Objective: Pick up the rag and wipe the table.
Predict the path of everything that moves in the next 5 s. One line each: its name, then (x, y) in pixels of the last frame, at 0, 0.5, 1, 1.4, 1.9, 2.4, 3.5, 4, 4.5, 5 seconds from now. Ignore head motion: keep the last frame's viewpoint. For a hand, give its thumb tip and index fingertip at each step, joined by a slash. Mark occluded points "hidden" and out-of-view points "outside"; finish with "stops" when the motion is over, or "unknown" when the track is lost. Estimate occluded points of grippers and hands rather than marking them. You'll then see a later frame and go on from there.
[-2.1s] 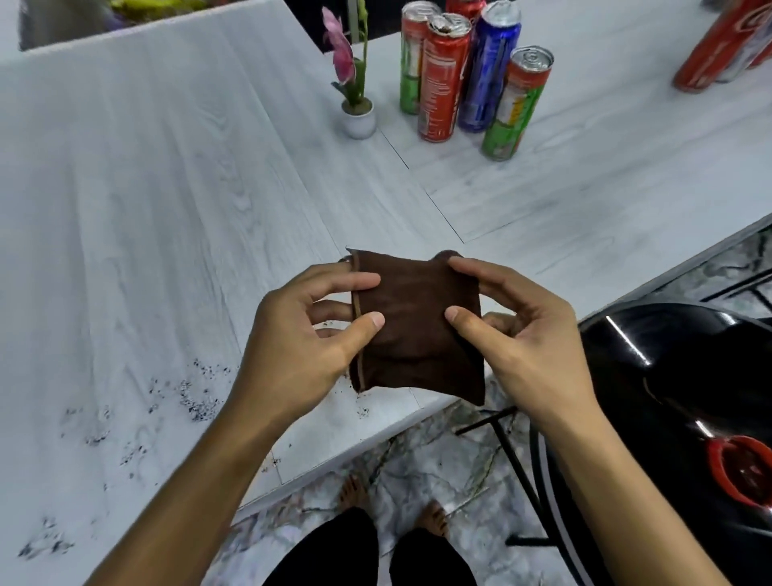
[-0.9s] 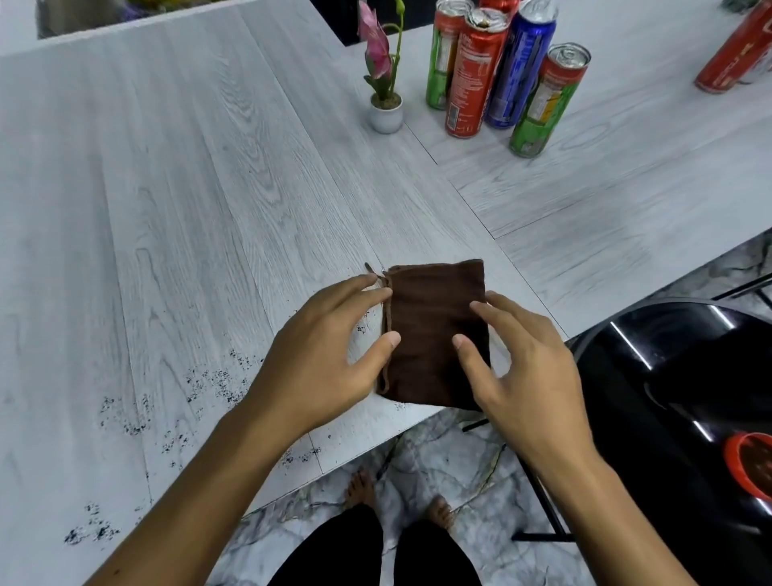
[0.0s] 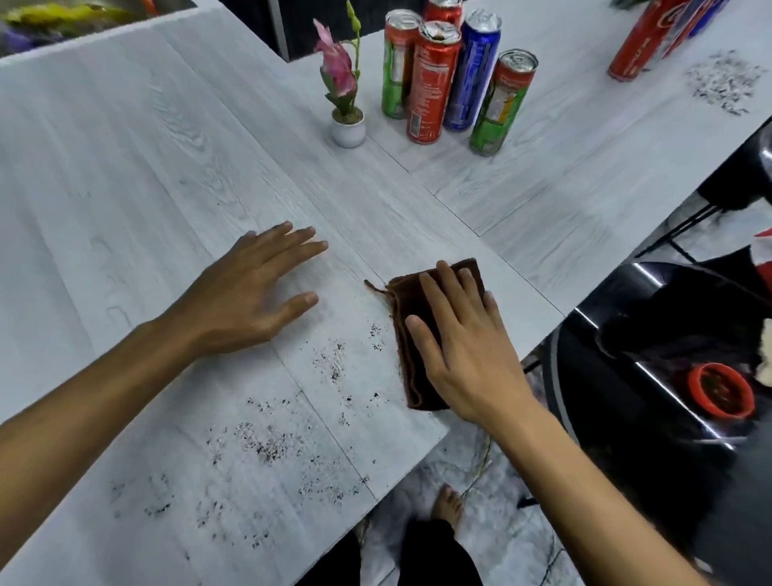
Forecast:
folded brown rag: (444, 335) (444, 332) (399, 329) (351, 391) (425, 411) (409, 347) (293, 443) (395, 434) (379, 362) (246, 425)
left hand: (315, 294)/(323, 241) (309, 303)/(323, 251) (297, 287)/(316, 245) (286, 291)/(311, 252) (282, 301)/(304, 260) (273, 307)/(291, 258) (237, 319)/(257, 271) (229, 330)/(250, 281) (211, 335)/(226, 281) (173, 348)/(193, 301)
right hand: (414, 316)/(425, 272) (399, 313)/(411, 273) (356, 309)/(364, 267) (300, 385)/(307, 334) (387, 393)/(410, 341) (370, 322)/(387, 277) (234, 442)/(244, 381) (356, 415)/(375, 358) (337, 340)/(350, 292) (188, 414)/(201, 354)

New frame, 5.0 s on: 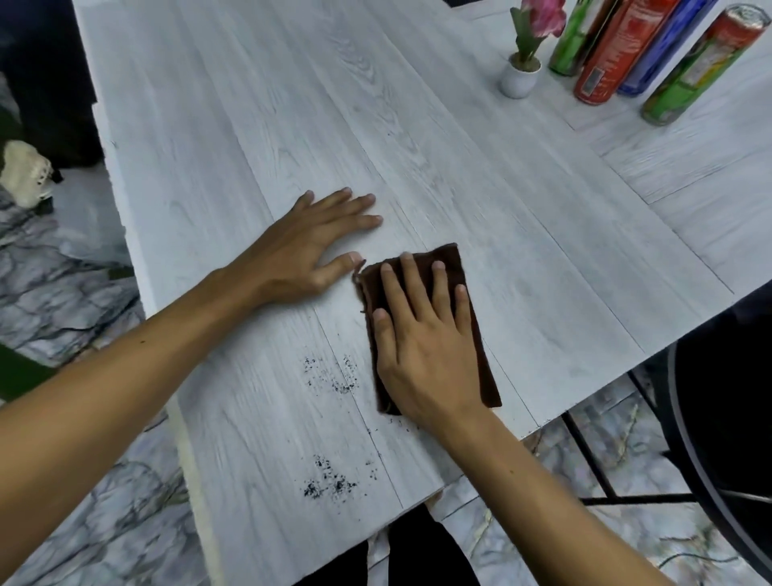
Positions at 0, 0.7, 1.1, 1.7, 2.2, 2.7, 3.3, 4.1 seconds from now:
folded brown rag: (426, 331) (447, 444) (486, 394) (399, 369) (348, 407) (349, 470) (412, 414) (314, 489)
left hand: (358, 253)/(379, 214) (343, 279)/(366, 235) (338, 288)/(360, 245) (313, 293)/(334, 250) (300, 288)/(324, 259) (300, 311)/(322, 267) (292, 330)/(315, 284) (278, 346)/(303, 310)
right hand: (381, 310)/(390, 261) (415, 426)/(423, 365) (453, 364)/(466, 309) (356, 346)/(363, 293) (299, 397)/(297, 340) (309, 487)/(293, 420) (372, 394)/(374, 335) (252, 502)/(238, 435)

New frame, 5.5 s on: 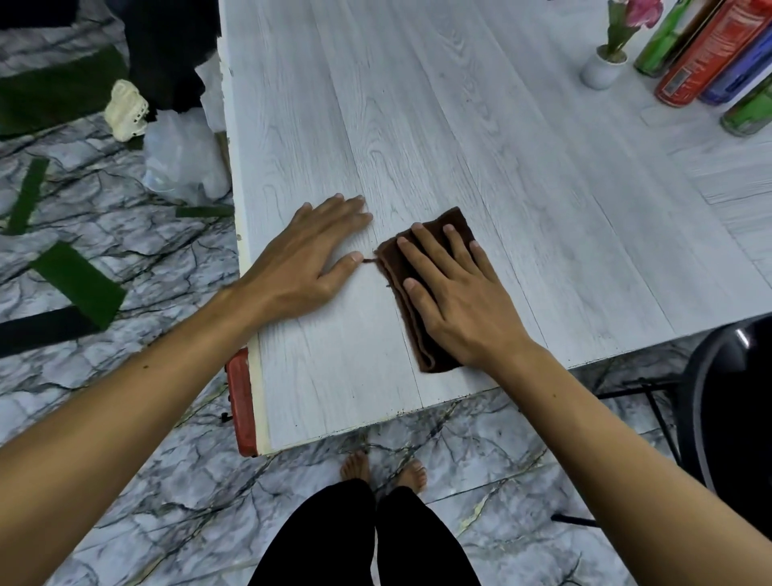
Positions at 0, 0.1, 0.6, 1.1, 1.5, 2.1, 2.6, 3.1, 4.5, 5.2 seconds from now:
folded brown rag: (443, 290) (456, 286) (514, 323) (461, 336) (484, 276) (597, 291) (555, 336) (551, 287) (655, 297) (672, 299)
left hand: (357, 251)/(367, 210) (365, 253)/(374, 210) (395, 255)/(408, 211) (401, 235)/(422, 203) (410, 226)/(423, 188) (463, 233)/(474, 197) (474, 238)/(486, 203) (495, 205)/(508, 186) (618, 281)/(611, 237) (656, 299)/(638, 262)
right hand: (413, 280)/(408, 235) (429, 274)/(425, 231) (475, 320)/(477, 270) (423, 331)/(414, 283) (447, 268)/(437, 227) (566, 281)/(557, 240) (519, 340)/(505, 294) (520, 277)/(502, 238) (714, 281)/(707, 238) (714, 286)/(689, 251)

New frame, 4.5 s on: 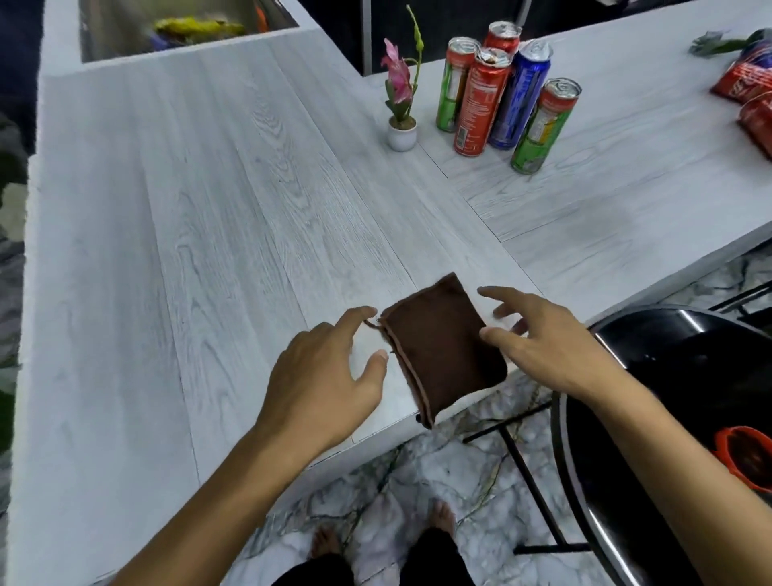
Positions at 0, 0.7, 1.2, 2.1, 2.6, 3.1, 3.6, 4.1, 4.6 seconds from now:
folded brown rag: (442, 348) (440, 348) (439, 350) (451, 354) (447, 354) (450, 354) (462, 362) (501, 392) (551, 435)
left hand: (381, 348)/(375, 304) (430, 353)/(416, 319) (431, 354)/(418, 334) (442, 377)/(433, 356) (442, 370)/(433, 345) (442, 372)/(432, 345) (454, 386)/(443, 363) (491, 409)/(483, 384) (533, 439)/(525, 409)
right hand: (480, 326)/(476, 285) (486, 329)/(466, 297) (480, 341)/(467, 321) (489, 338)/(483, 339) (495, 364)/(478, 330) (496, 357)/(486, 332) (510, 370)/(504, 346) (555, 407)/(549, 375) (616, 455)/(613, 413)

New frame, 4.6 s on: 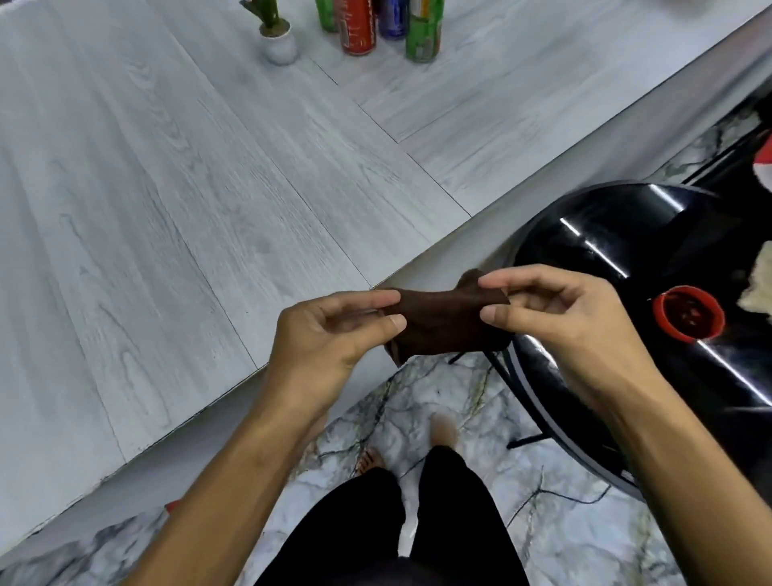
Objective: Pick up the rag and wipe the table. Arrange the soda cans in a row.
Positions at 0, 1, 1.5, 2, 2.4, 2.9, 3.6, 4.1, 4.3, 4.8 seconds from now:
folded brown rag: (446, 320) (633, 384) (631, 384) (611, 393) (614, 398) (610, 399) (610, 399) (610, 399) (610, 399) hidden
left hand: (403, 322)/(395, 295) (609, 362)/(620, 333) (618, 366)/(626, 346) (607, 373)/(611, 359) (615, 369)/(619, 355) (624, 364)/(631, 323) (564, 288)/(566, 230) (436, 207)/(427, 142) (412, 166)/(397, 101) (411, 53)/outside
right hand: (482, 318)/(483, 281) (692, 401)/(715, 371) (677, 399)/(699, 382) (656, 403)/(671, 391) (672, 405)/(683, 395) (666, 385)/(683, 358) (585, 293)/(607, 243) (468, 201)/(490, 151) (441, 158)/(455, 107) (433, 24)/outside

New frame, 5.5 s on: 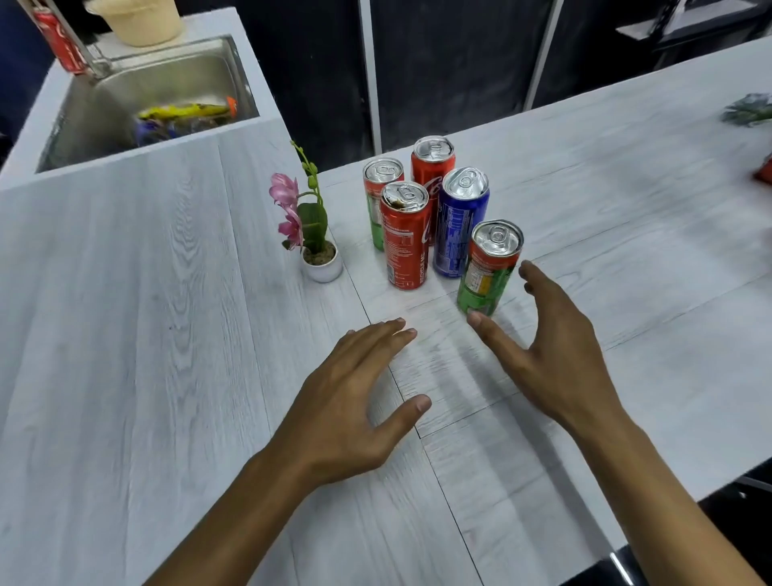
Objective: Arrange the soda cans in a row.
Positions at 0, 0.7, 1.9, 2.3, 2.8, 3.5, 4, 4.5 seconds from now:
green and red soda can: (489, 269) (489, 266) (400, 306) (252, 363) (62, 411) outside outside outside
left hand: (427, 399)/(413, 322) (440, 394)/(425, 329) (335, 440)/(321, 368) (182, 507)/(178, 426) (4, 556)/(13, 470) outside outside outside
right hand: (474, 317)/(527, 256) (463, 302)/(498, 256) (376, 356)/(408, 293) (223, 419)/(271, 347) (31, 468)/(84, 394) outside outside outside

